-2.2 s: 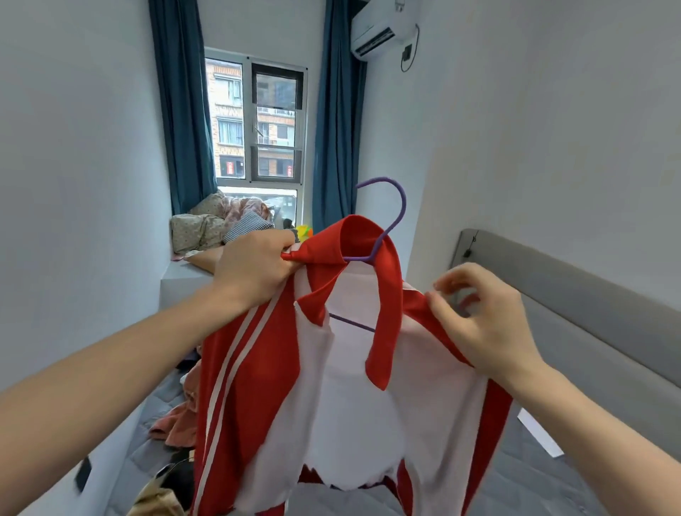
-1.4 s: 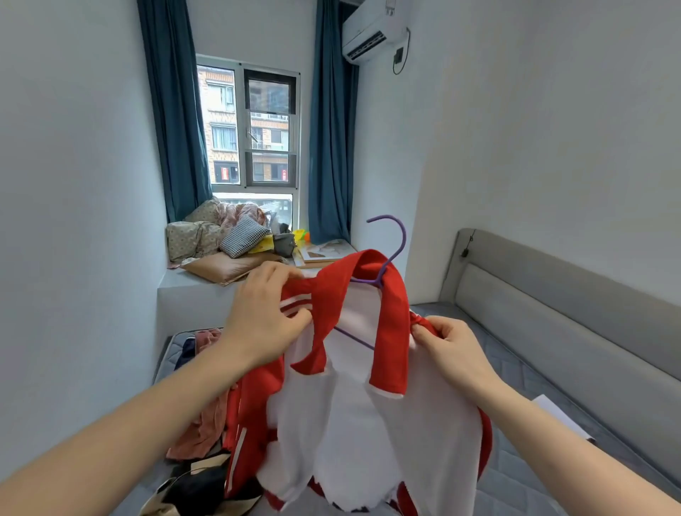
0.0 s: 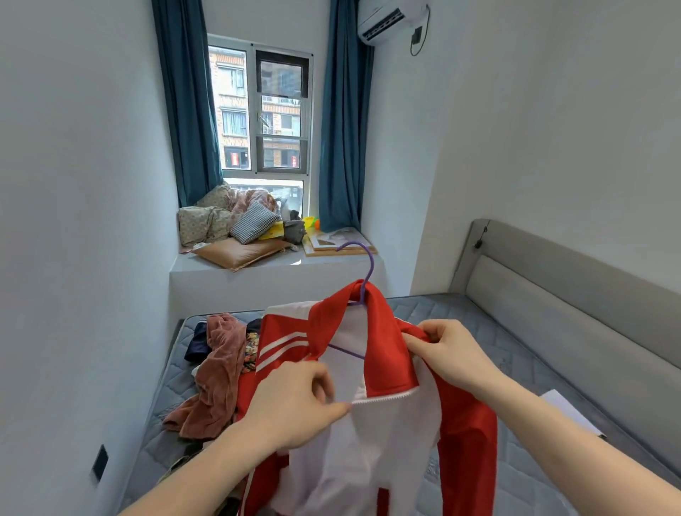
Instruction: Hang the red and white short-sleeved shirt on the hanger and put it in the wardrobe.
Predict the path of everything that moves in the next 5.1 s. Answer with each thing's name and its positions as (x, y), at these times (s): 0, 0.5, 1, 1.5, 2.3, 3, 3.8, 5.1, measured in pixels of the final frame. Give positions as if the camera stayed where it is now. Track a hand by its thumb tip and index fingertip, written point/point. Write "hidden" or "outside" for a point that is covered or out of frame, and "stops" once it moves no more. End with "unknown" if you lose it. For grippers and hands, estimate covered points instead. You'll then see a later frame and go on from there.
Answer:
red and white shirt: (372, 420) (363, 416) (369, 423) (423, 462) outside hidden hidden hidden
light purple hanger: (360, 309) (352, 304) (356, 315) (441, 354) outside hidden hidden hidden
left hand: (354, 403)/(328, 397) (368, 353)/(354, 356) (348, 349)/(340, 352) (379, 345)/(381, 328) outside outside unknown
right hand: (398, 333)/(411, 353) (389, 333)/(401, 352) (405, 360)/(401, 372) (494, 399)/(495, 411) outside unknown

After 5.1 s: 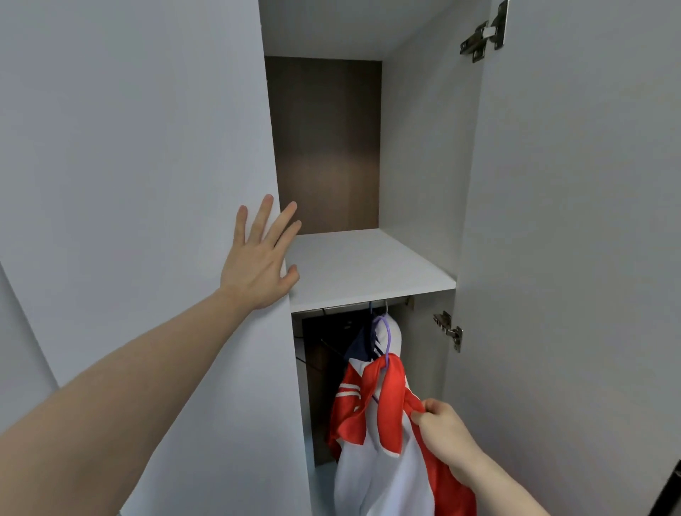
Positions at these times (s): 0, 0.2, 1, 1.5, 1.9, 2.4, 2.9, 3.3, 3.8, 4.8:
red and white shirt: (388, 452) (401, 459) (454, 480) (459, 500) (424, 489) (378, 437) (370, 412) (375, 414) (358, 429) (358, 429)
light purple hanger: (386, 366) (405, 374) (446, 378) (441, 386) (401, 378) (370, 334) (359, 315) (359, 327) stops
dark purple wire hanger: (325, 346) (325, 346) (325, 346) (325, 346) (325, 346) (325, 346) (325, 346) (325, 346) (325, 346) (320, 388)
left hand: (298, 264)/(294, 220) (293, 261)/(290, 227) (291, 263)/(287, 238) (292, 264)/(285, 242) (291, 263)/(285, 244) (294, 264)/(285, 248) (291, 257)/(281, 245) stops
right hand: (415, 417)/(412, 428) (438, 435)/(434, 443) (505, 449)/(496, 459) (489, 448)/(477, 456) (439, 432)/(427, 441) (390, 369)/(388, 380) (376, 346)/(371, 352) (378, 357)/(376, 362) (354, 365)/(347, 357) (320, 379)/(308, 377)

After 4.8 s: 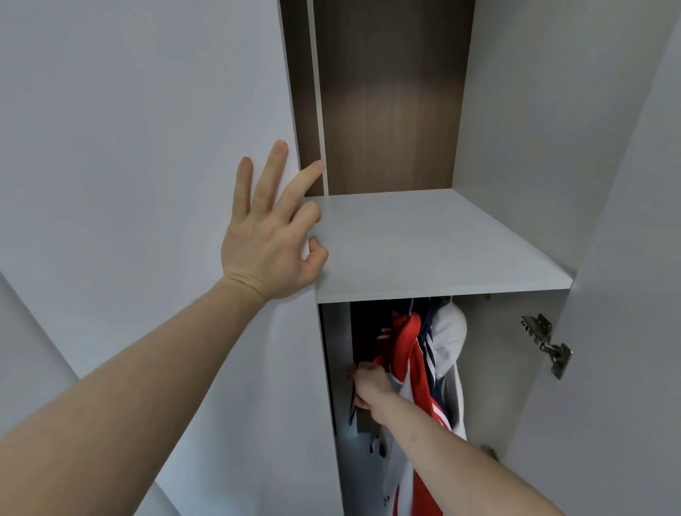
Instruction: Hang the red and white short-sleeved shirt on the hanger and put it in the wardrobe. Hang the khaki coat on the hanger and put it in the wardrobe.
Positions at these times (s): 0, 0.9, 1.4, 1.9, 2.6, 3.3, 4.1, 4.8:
dark purple wire hanger: (354, 394) (268, 424) outside hidden hidden hidden hidden hidden
left hand: (319, 234)/(303, 220) (311, 235)/(303, 234) (334, 325)/(338, 319) outside unknown
right hand: (358, 376)/(345, 371) (362, 372)/(343, 370) outside unknown

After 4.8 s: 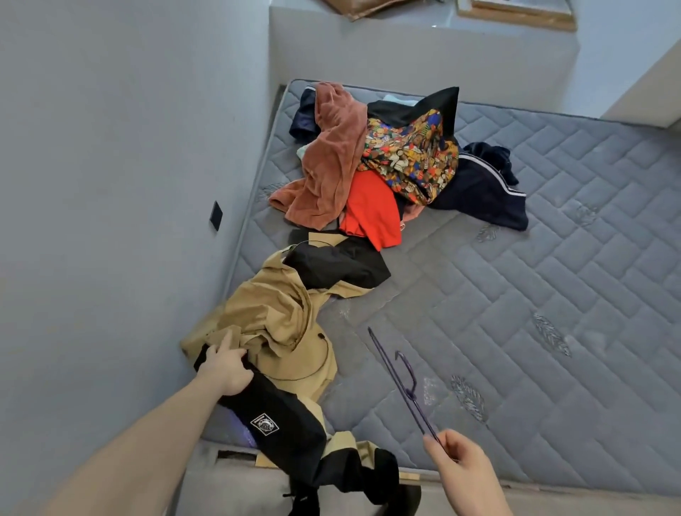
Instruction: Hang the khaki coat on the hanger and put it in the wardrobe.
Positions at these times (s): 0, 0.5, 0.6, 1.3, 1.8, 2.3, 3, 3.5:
dark purple wire hanger: (406, 392) (436, 413) (438, 405) (438, 436) (546, 413) outside hidden outside
khaki and black coat: (285, 346) (284, 343) (283, 345) (292, 364) (324, 391) (436, 344) (516, 380) (471, 391)
left hand: (248, 367)/(243, 345) (227, 370)/(234, 365) (242, 377)/(247, 366) (276, 350)/(269, 343) unknown
right hand: (422, 442)/(444, 465) (455, 474)/(482, 504) (453, 469)/(479, 496) (450, 497)/outside (455, 510)/(525, 477) (614, 457)/outside outside outside

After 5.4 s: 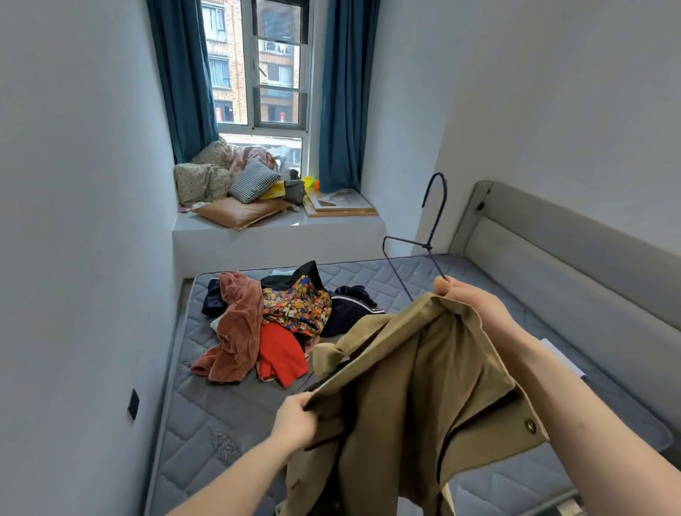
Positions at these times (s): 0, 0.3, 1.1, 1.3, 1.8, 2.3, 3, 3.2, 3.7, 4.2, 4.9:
dark purple wire hanger: (420, 266) (461, 327) (403, 297) (413, 302) (428, 305) (451, 285) (436, 292) (451, 301) (517, 307) (446, 282) (418, 280)
khaki and black coat: (410, 404) (395, 420) (337, 413) (358, 415) (368, 399) (332, 382) (371, 393) (369, 382) (347, 364) (360, 399) (327, 359)
left hand: (311, 410)/(328, 407) (281, 318)/(298, 318) (376, 297)/(355, 287) (368, 339)/(347, 315) (314, 374)/(321, 380) (305, 262)/(301, 269) (386, 411)/(358, 379) (387, 471)/(362, 438) (304, 279)/(274, 298) (358, 357)/(355, 323) (346, 220)/(337, 236)
right hand: (439, 293)/(443, 290) (475, 359)/(464, 355) (382, 336)/(411, 331) (392, 327)/(419, 327) (409, 324)/(441, 331) (430, 301)/(444, 310) (413, 286)/(414, 283) (428, 276)/(431, 273) (485, 295)/(489, 289) (418, 261)/(423, 263) (424, 278)/(454, 303)

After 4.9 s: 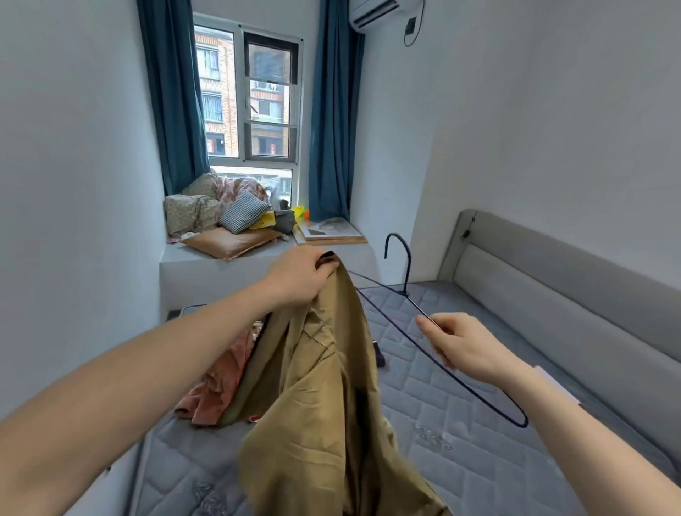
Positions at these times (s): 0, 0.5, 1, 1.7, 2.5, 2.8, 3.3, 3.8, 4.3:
dark purple wire hanger: (410, 319) (422, 343) (353, 358) (363, 336) (400, 286) (404, 310) (412, 313) (370, 306) (315, 258)
khaki and black coat: (319, 404) (264, 406) (298, 389) (291, 365) (333, 369) (340, 375) (325, 380) (292, 375) (364, 321)
left hand: (336, 259)/(328, 275) (284, 251)/(284, 250) (322, 228)/(314, 249) (305, 199)/(297, 214) (338, 293)/(346, 269) (340, 276)/(313, 270) (344, 260)/(316, 258) (300, 249)/(282, 256) (269, 233)/(252, 245)
right hand: (416, 317)/(446, 343) (452, 329)/(435, 343) (384, 346)/(375, 366) (390, 329)/(375, 336) (391, 302)/(378, 308) (415, 321)/(400, 328) (392, 433)/(410, 424) (384, 398)/(388, 404) (529, 141)/(534, 148)

